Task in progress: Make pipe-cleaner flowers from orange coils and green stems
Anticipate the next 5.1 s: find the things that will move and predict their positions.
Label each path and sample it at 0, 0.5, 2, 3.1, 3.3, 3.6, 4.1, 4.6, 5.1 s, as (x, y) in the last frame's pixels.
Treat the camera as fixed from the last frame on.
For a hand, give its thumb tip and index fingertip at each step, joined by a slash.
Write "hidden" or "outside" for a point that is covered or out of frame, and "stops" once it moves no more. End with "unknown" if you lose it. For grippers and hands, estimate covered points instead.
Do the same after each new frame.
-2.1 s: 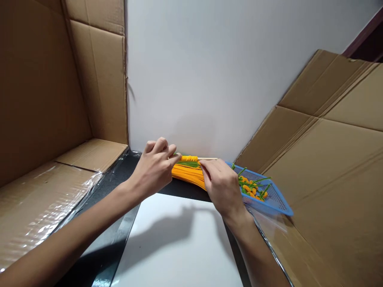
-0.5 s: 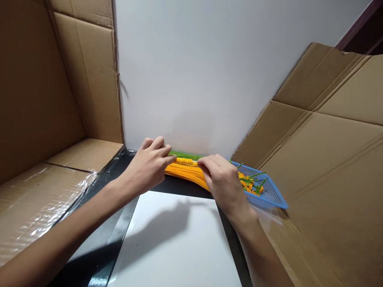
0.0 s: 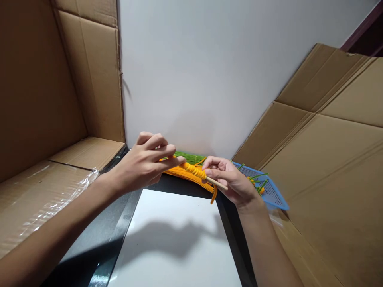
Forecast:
orange pipe-cleaner coil: (194, 170) (187, 150) (195, 168) (196, 168) (202, 167) (200, 160) (191, 155) (201, 169) (193, 150)
wooden stick: (189, 167) (180, 150) (190, 166) (192, 167) (197, 166) (196, 159) (188, 155) (196, 167) (187, 149)
left hand: (166, 155)/(186, 162) (164, 150)/(175, 154) (172, 156)/(184, 163) (170, 157)/(184, 163) (169, 154)/(189, 159) (169, 150)/(184, 153) (164, 151)/(179, 155) (164, 153)/(187, 157) (168, 150)/(177, 151)
right hand: (202, 171)/(205, 170) (201, 161)/(195, 161) (207, 163)/(208, 167) (207, 167)/(209, 171) (213, 164)/(215, 164) (213, 158)/(213, 160) (213, 162)/(206, 164) (215, 164)/(216, 167) (208, 156)/(204, 157)

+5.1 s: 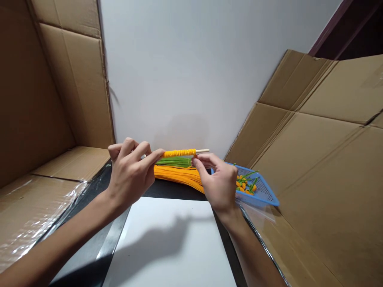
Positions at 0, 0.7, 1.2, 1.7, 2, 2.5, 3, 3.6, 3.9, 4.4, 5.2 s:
orange pipe-cleaner coil: (180, 153) (178, 163) (181, 162) (180, 161) (179, 163) (179, 163) (177, 164) (175, 163) (176, 158) (176, 161) (172, 171)
wooden stick: (174, 153) (174, 163) (177, 161) (177, 160) (176, 162) (176, 163) (173, 164) (171, 163) (172, 158) (172, 161) hidden
left hand: (154, 155)/(164, 156) (151, 157)/(162, 163) (149, 156)/(167, 157) (149, 156)/(167, 157) (154, 158)/(167, 159) (164, 160)/(168, 163) (164, 161)/(167, 164) (164, 161)/(164, 156) (165, 154)/(162, 152) (164, 159)/(160, 172) (160, 172)/(159, 176)
right hand: (194, 158)/(192, 160) (192, 165)/(195, 166) (194, 160)/(198, 158) (190, 160)/(191, 161) (189, 162)/(190, 165) (190, 162)/(190, 165) (187, 164)/(188, 166) (186, 164)/(188, 165) (192, 161)/(192, 163) (193, 164)/(192, 164) (181, 174)/(182, 174)

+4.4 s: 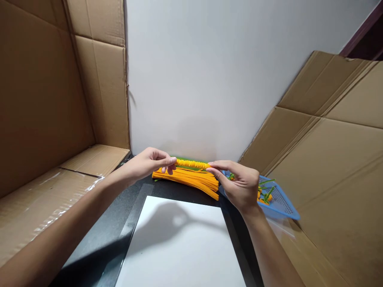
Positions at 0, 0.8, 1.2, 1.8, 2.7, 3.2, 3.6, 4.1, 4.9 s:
orange pipe-cleaner coil: (191, 164) (186, 174) (185, 176) (184, 178) (185, 179) stops
left hand: (180, 161)/(175, 174) (173, 174)/(173, 178) (178, 174)/(172, 180) (179, 178)/(176, 185) (178, 178)/(176, 187) (183, 177)/(185, 178) (184, 178)/(185, 184) (185, 177)/(184, 184) (183, 179)/(184, 187)
right hand: (209, 168)/(208, 168) (195, 178)/(196, 177) (187, 181)/(190, 179) (186, 182)/(188, 181) (184, 182)/(188, 181) (187, 180)/(189, 178) (188, 180)/(191, 177) (193, 182)/(186, 177) (194, 182)/(186, 178)

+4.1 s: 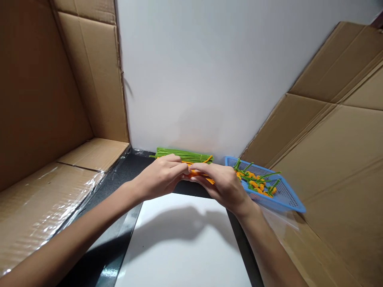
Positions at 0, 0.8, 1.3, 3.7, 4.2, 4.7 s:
orange pipe-cleaner coil: (191, 171) (189, 172) (186, 161) hidden (133, 214) (155, 204)
wooden stick: hidden hidden (201, 162) hidden hidden (252, 225)
left hand: (186, 170)/(185, 178) (183, 173)/(185, 181) (179, 160)/(180, 163) unknown
right hand: (195, 176)/(187, 171) (195, 176)/(187, 172) (202, 166)/(199, 158) unknown

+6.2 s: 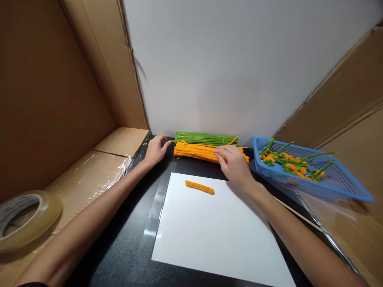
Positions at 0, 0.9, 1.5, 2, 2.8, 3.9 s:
orange pipe-cleaner coil: (199, 187) (199, 187) (199, 187) (199, 187) (202, 191) (206, 200)
green pipe cleaner: hidden (200, 141) (195, 80) (284, 198) (280, 204) (283, 239)
left hand: (172, 143)/(171, 141) (185, 145)/(185, 143) (169, 118)/(169, 120) (190, 170)/(200, 170) (201, 192)/(207, 190) (212, 204)/(213, 201)
right hand: (218, 155)/(212, 152) (215, 142)/(213, 140) (204, 146)/(205, 137) (241, 184)/(231, 186) (225, 196)/(227, 196) (221, 207)/(221, 205)

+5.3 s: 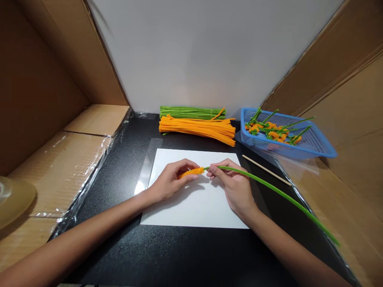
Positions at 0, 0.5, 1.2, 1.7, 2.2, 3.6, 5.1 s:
orange pipe-cleaner coil: (191, 172) (194, 170) (196, 171) (195, 172) (195, 168) (216, 179) (197, 182)
green pipe cleaner: (272, 187) (250, 163) (249, 165) (249, 166) (252, 160) (273, 199) (218, 179)
left hand: (199, 177)/(199, 170) (195, 174)/(198, 168) (194, 176)/(200, 170) (197, 177)/(200, 174) (196, 173)/(197, 171) (198, 178)/(195, 189) (195, 169)/(195, 160)
right hand: (211, 166)/(213, 167) (211, 165)/(213, 165) (209, 166)/(211, 167) (209, 165)/(211, 167) (216, 160)/(217, 161) (200, 183)/(200, 178) (217, 163)/(216, 151)

